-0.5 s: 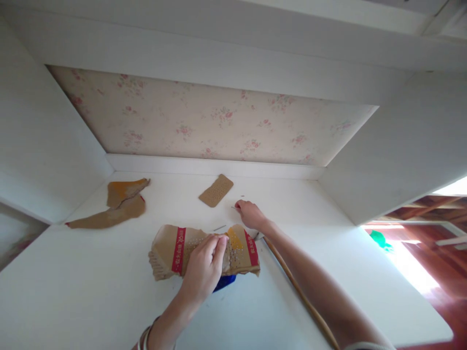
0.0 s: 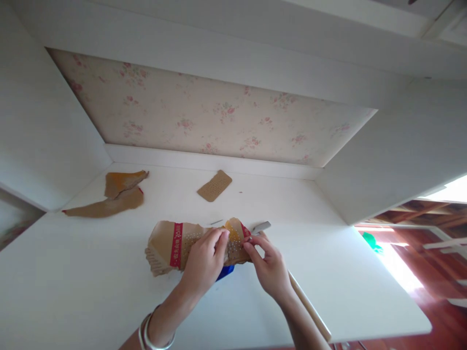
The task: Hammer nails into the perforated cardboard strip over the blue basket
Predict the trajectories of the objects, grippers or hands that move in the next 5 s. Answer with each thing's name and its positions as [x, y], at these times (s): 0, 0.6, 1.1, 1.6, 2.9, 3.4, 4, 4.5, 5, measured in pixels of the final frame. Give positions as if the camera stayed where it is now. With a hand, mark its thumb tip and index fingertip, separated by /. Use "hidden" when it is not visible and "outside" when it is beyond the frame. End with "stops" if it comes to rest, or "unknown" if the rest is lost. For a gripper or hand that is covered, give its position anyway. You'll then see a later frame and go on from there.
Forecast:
wooden-handled hammer: [289, 275] [289, 275] [289, 275] [289, 275] [269, 273] [263, 273] stops
small metal nail: [247, 239] [237, 241] [237, 241] hidden hidden hidden hidden hidden hidden
left hand: [226, 234]/[231, 236] [229, 238]/[234, 238] [237, 243]/[242, 239] [239, 239]/[241, 246] [237, 243]/[241, 253] [236, 243]/[240, 252] [236, 243]/[239, 254] [237, 244]/[240, 254] [242, 257]/[240, 232]
right hand: [247, 243]/[243, 245] [242, 244]/[237, 247] [242, 245]/[234, 246] [247, 244]/[240, 240] [266, 277]/[256, 285] [263, 278]/[253, 285] [263, 279]/[254, 285] [262, 280]/[254, 286] [265, 278]/[264, 293]

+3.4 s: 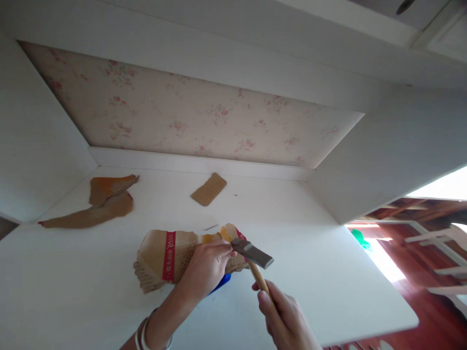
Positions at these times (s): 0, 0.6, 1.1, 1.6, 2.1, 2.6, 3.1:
wooden-handled hammer: [261, 282] [262, 282] [259, 280] [262, 279] [265, 276] [257, 278] [262, 272]
left hand: [233, 250]/[237, 260] [233, 250]/[236, 261] [234, 251]/[237, 262] [239, 265]/[237, 238] [240, 265]/[235, 232] stops
right hand: [261, 288]/[251, 294] [261, 289]/[252, 294] [261, 290]/[252, 295] [264, 289]/[263, 303] stops

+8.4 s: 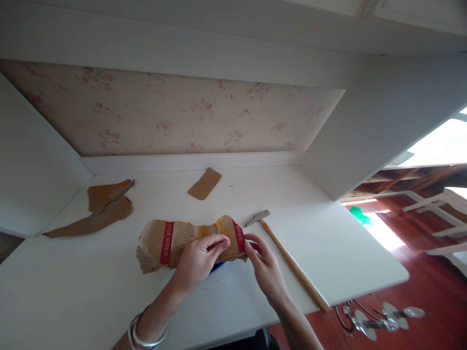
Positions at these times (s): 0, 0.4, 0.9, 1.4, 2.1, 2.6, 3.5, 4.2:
left hand: [228, 241]/[230, 241] [225, 238]/[227, 238] [224, 241]/[227, 241] [224, 239]/[226, 239] [224, 238]/[226, 239] [222, 235]/[223, 234] [228, 236]/[231, 237] [230, 238]/[232, 238]
right hand: [247, 242]/[244, 238] [245, 243]/[242, 238] [245, 240]/[241, 235] [245, 234]/[241, 231] [244, 234]/[240, 231] [245, 235]/[240, 231] [242, 234]/[237, 231] [266, 241]/[267, 230]

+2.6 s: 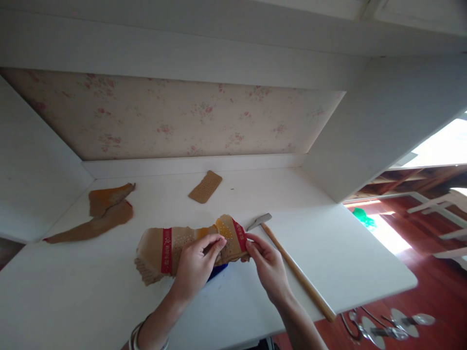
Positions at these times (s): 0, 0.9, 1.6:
left hand: [223, 241]/[225, 239] [229, 242]/[233, 242] [231, 244]/[234, 243]
right hand: [247, 241]/[242, 236] [244, 239]/[239, 236] [269, 246]/[269, 234]

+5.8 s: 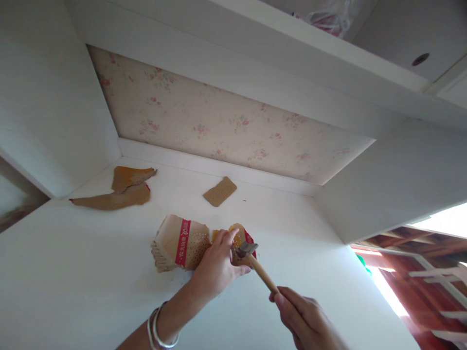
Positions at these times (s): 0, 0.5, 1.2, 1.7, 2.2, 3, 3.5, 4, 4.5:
wooden-handled hammer: [267, 280] [267, 279] [268, 280] [280, 253] [277, 259] [281, 262] stops
perforated cardboard strip with red bands: [205, 246] [205, 246] [205, 246] [206, 247] [206, 247] [208, 247] [217, 219] [223, 196] [212, 198]
left hand: [247, 268]/[240, 229] [247, 269]/[240, 228] [248, 271]/[240, 230] [251, 279]/[251, 270] [211, 302]/[207, 314] [200, 297]/[190, 315] [189, 273]/[186, 284] [214, 223]/[214, 219] [224, 210]/[223, 210]
right hand: [275, 289]/[279, 316] [272, 291]/[277, 319] [282, 294]/[277, 315] [287, 260]/[286, 270] [285, 263]/[283, 267] [262, 247]/[250, 253] [265, 233]/[256, 235] [253, 213]/[246, 214] [243, 211]/[235, 211]

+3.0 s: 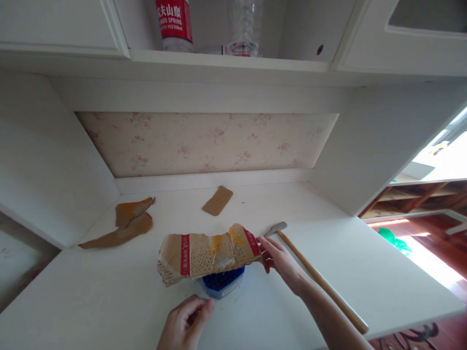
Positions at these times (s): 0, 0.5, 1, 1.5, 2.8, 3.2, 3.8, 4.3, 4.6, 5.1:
perforated cardboard strip with red bands: [211, 253] [210, 222] [215, 202] [208, 207] [200, 214] [202, 211] [208, 210] [208, 210] [207, 209] [215, 211]
left hand: [212, 301]/[207, 325] [196, 281]/[198, 295] [212, 228]/[213, 226] [221, 215]/[222, 216] [221, 221]/[220, 231] [215, 215]/[216, 218] [218, 218]/[222, 224] [221, 220]/[224, 224] stops
right hand: [261, 238]/[253, 248] [256, 222]/[251, 228] [246, 210]/[241, 213] [238, 211]/[231, 213] [229, 223]/[223, 222] [227, 229]/[224, 218] [227, 223]/[224, 225] [230, 227]/[224, 230] [231, 227]/[225, 231] [226, 228]/[222, 228]

